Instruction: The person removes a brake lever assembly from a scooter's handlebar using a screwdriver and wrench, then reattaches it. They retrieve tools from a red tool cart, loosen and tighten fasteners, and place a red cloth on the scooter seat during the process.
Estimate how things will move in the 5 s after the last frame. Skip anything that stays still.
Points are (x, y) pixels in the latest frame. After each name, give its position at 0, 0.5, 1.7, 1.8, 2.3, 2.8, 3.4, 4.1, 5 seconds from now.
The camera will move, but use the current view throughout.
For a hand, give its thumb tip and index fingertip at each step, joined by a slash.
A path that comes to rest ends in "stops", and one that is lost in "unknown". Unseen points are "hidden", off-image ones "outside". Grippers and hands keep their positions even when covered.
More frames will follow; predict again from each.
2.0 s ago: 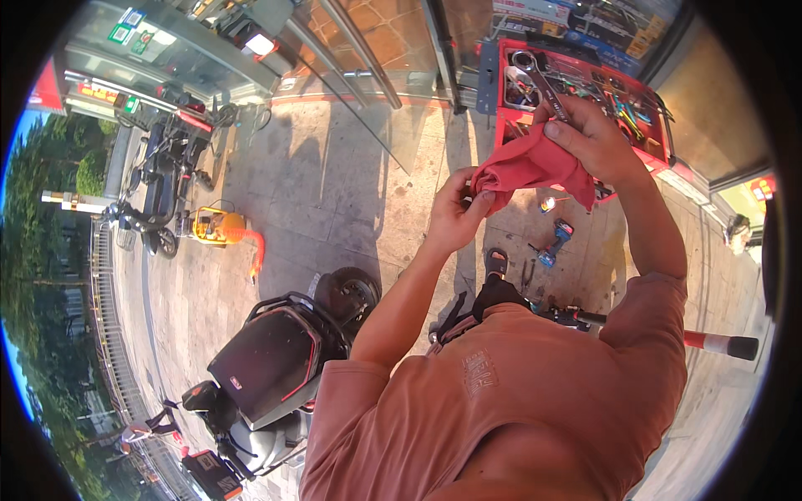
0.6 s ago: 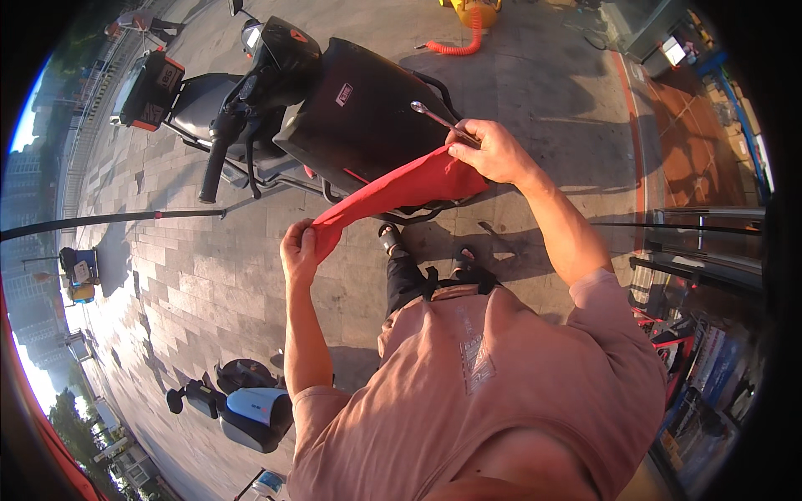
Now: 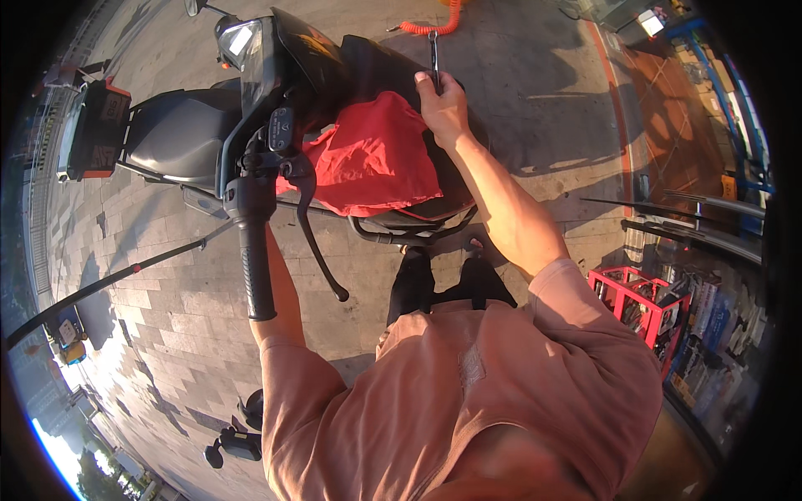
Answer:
red cloth: (370, 157) (368, 161) (455, 118) stops
silver combination wrench: (436, 70) (414, 103) (278, 183) (274, 185) (262, 180) (270, 175) (266, 180) (272, 193) (314, 149)
left hand: (274, 171)/(259, 149) (261, 166)/(253, 149) (195, 188)/(169, 151) (246, 131)/(221, 97) (277, 129)/(249, 108) (277, 117)/(247, 120) (274, 121)/(248, 124) (278, 123)/(255, 116) (283, 122)/(269, 116)
right hand: (418, 78)/(420, 81) (401, 123)/(411, 121) (283, 208)/(273, 193) (277, 211)/(272, 183) (258, 215)/(251, 201) (261, 214)/(265, 201) (260, 222)/(263, 207) (269, 210)/(260, 213) (329, 163)/(314, 181)

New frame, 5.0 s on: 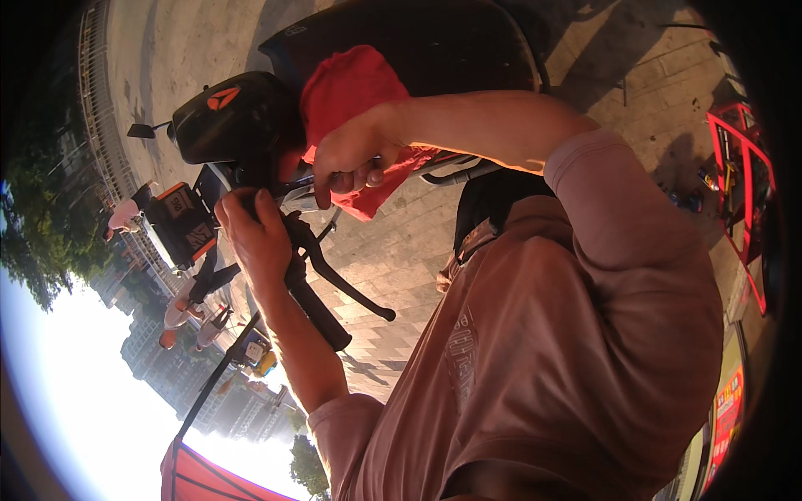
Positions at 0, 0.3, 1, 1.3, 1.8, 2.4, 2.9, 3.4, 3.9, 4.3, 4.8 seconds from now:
silver combination wrench: (307, 185) (302, 182) (313, 187) (314, 184) (314, 183) (316, 187) (324, 190) (325, 194) (346, 207) (352, 209) (347, 222)
left hand: (262, 193)/(251, 194) (262, 193)/(252, 194) (260, 197)/(258, 193) (280, 243)/(249, 232) (292, 240)/(313, 229) (299, 238)/(320, 245) (304, 241)/(323, 245) (301, 247)/(333, 243) (324, 261)/(347, 259) (327, 259)/(352, 266) (336, 259)/(349, 252)
right hand: (328, 189)/(330, 208) (323, 186)/(332, 201) (331, 191)/(338, 204) (333, 185)/(338, 200) (332, 187)/(340, 196) (333, 187)/(353, 195) (340, 195)/(358, 199) (352, 201)/(363, 204) (348, 211)/(371, 219) (353, 213)/(375, 222) (347, 231)/(356, 246)

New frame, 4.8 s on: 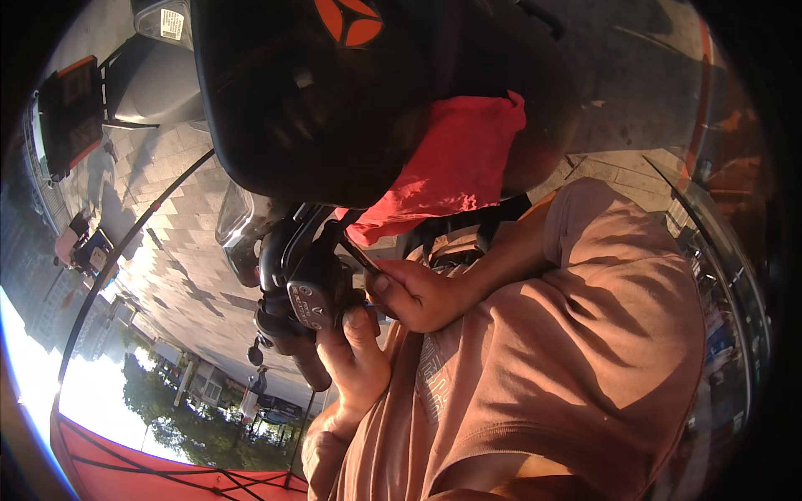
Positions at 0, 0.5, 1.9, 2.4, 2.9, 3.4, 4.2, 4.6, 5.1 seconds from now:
silver combination wrench: (368, 263) (337, 227) (303, 215) (379, 212) (330, 218) (344, 170) (341, 157) stops
left hand: (354, 310)/(350, 288) (338, 293)/(343, 280) (315, 268)/(329, 277) (314, 268)/(322, 252) (313, 266)/(330, 260) (310, 271)/(325, 272) (323, 306)/(315, 287) (301, 226)/(246, 210) (288, 228)/(239, 210)
right hand: (375, 281)/(371, 293) (339, 251)/(331, 264) (303, 242)/(296, 240) (371, 225)/(363, 241) (328, 234)/(317, 242) (319, 184)/(315, 204) (306, 169)/(296, 188) (303, 169)/(303, 191) (303, 168)/(310, 194)

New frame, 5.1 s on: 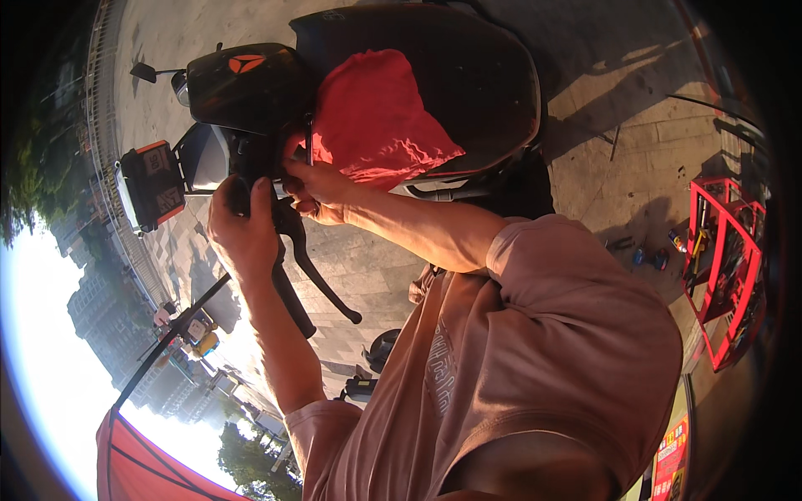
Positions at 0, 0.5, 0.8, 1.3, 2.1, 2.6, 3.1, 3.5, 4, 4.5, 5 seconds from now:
silver combination wrench: (308, 147) (309, 146) (312, 146) (311, 146) (311, 145) (310, 145) (312, 144) (327, 146) (437, 115) (474, 134) (502, 146)
left hand: (261, 183)/(238, 180) (267, 183)/(236, 182) (267, 183)/(236, 182) (265, 184)/(236, 184) (266, 181)/(236, 181) (261, 184)/(235, 183) (261, 186)/(234, 184) (260, 188)/(231, 185) (420, 349)/(434, 312) (510, 368)/(500, 366) (477, 397)/(479, 390)
right hand: (284, 160)/(291, 175) (281, 164)/(290, 173) (282, 162)/(292, 172) (282, 162)/(289, 173) (282, 163)/(287, 175) (281, 162)/(290, 176) (285, 162)/(291, 179) (305, 164)/(303, 184) (415, 137)/(413, 155) (451, 158)/(449, 170) (477, 163)/(474, 172)

